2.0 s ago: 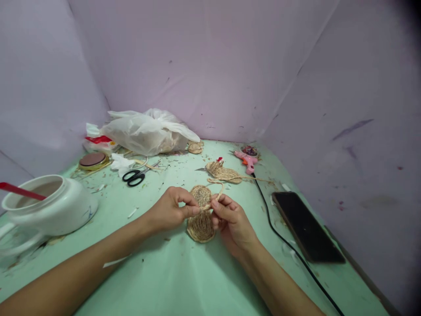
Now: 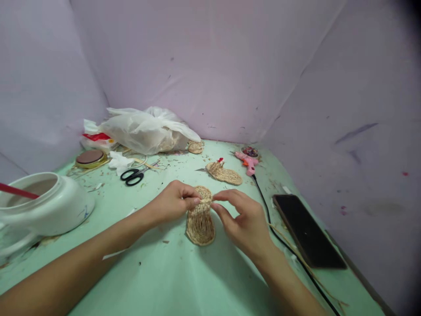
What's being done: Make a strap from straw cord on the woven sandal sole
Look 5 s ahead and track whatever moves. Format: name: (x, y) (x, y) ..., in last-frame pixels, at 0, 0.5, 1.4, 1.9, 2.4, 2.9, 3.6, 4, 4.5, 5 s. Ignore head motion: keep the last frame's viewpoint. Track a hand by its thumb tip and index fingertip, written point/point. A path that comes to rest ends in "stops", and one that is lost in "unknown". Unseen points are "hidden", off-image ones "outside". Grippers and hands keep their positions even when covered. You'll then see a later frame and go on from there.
braided straw cord: (208, 201) (213, 190) (215, 184) (212, 185) (210, 187) stops
left hand: (202, 201)/(202, 208) (188, 174)/(190, 179) (190, 184)/(190, 189) (191, 182)/(193, 185) (192, 186)/(193, 187) (190, 189)/(192, 189) (189, 192)/(191, 193) stops
right hand: (214, 203)/(212, 202) (215, 192)/(209, 190) (218, 190)/(214, 187) (219, 194)/(215, 190) (217, 196)/(212, 196) (216, 198)/(212, 198) stops

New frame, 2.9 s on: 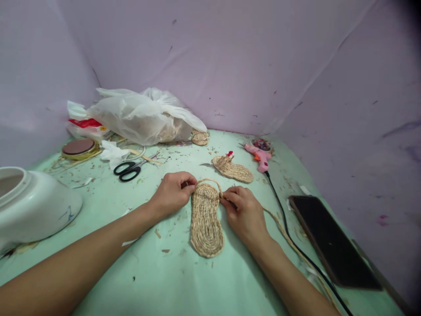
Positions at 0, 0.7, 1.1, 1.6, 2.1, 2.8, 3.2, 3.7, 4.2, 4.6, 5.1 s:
left hand: (194, 187)/(196, 188) (192, 191)/(194, 192) (192, 191)/(195, 192) (193, 191)/(194, 192) (192, 191)/(194, 192) (191, 192)/(194, 194) (191, 193)/(194, 194) (192, 192)/(194, 194) (191, 193)/(195, 195) (189, 192)/(192, 196) (189, 192)/(191, 197)

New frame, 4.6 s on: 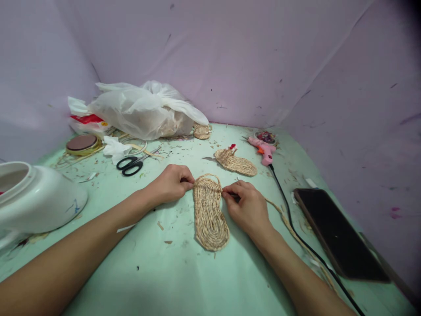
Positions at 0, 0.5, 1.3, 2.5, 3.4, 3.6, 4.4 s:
braided straw cord: (219, 183) (219, 183) (218, 191) (220, 182) (220, 184) (221, 184) (242, 174)
right hand: (226, 194)/(222, 194) (227, 194)/(222, 194) (227, 194)/(223, 195) (228, 195)/(224, 196) (229, 194)/(223, 195) (229, 194)/(224, 195) (250, 164)/(246, 170)

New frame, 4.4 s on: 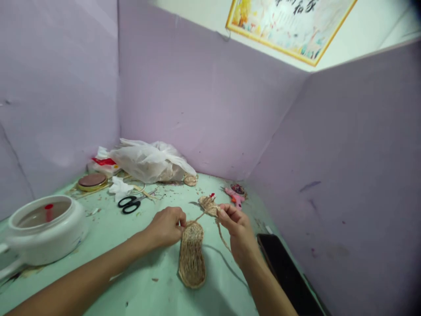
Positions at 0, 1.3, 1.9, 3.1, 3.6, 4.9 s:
braided straw cord: (217, 217) (197, 236) (189, 217) (181, 215) (181, 216) (179, 222)
left hand: (179, 228)/(184, 230) (186, 208)/(189, 216) (186, 205)/(190, 210) (173, 182)/(173, 189) (177, 186)/(177, 194) (169, 179)/(166, 184)
right hand: (220, 210)/(219, 213) (192, 212)/(196, 218) (188, 212)/(190, 208) (182, 218)/(183, 229) (181, 229)/(184, 223) (180, 232)/(172, 240)

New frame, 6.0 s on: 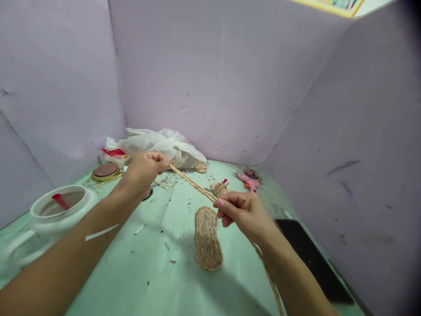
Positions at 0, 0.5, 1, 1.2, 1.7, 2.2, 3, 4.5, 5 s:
braided straw cord: (204, 192) (211, 205) (210, 202) (222, 218) (202, 221) (210, 225) (199, 226) (229, 192) (224, 196)
left hand: (171, 162)/(168, 169) (205, 202)/(208, 205) (199, 202)/(204, 207) (198, 197)/(204, 202) (207, 198)/(211, 209) (213, 201)/(215, 211) (223, 211)/(219, 220) (221, 201)/(208, 215) (213, 205)/(200, 216)
right hand: (215, 199)/(216, 210) (214, 206)/(214, 218) (211, 199)/(206, 212) (214, 196)/(208, 208) (210, 204)/(216, 201) (213, 198)/(210, 193) (224, 188)/(219, 191) (252, 173)/(252, 178) (240, 182)/(242, 184)

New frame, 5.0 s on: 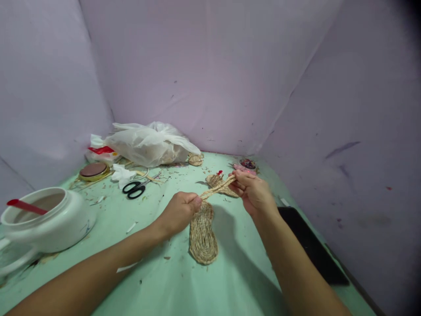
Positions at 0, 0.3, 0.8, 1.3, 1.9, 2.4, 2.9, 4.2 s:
braided straw cord: (216, 189) (214, 196) (199, 199) (200, 194) (204, 186) (208, 185) (211, 186) (207, 198)
left hand: (204, 199)/(191, 211) (200, 201)/(187, 209) (196, 208)/(189, 216) (193, 197)/(196, 201) (174, 175)/(181, 173) (139, 187)/(142, 186) unknown
right hand: (232, 173)/(235, 176) (242, 177)/(247, 165) (205, 201)/(194, 198) (206, 197)/(209, 208) (211, 191)/(210, 202) (213, 188)/(212, 199) (213, 188)/(212, 198) (206, 187)/(203, 191)

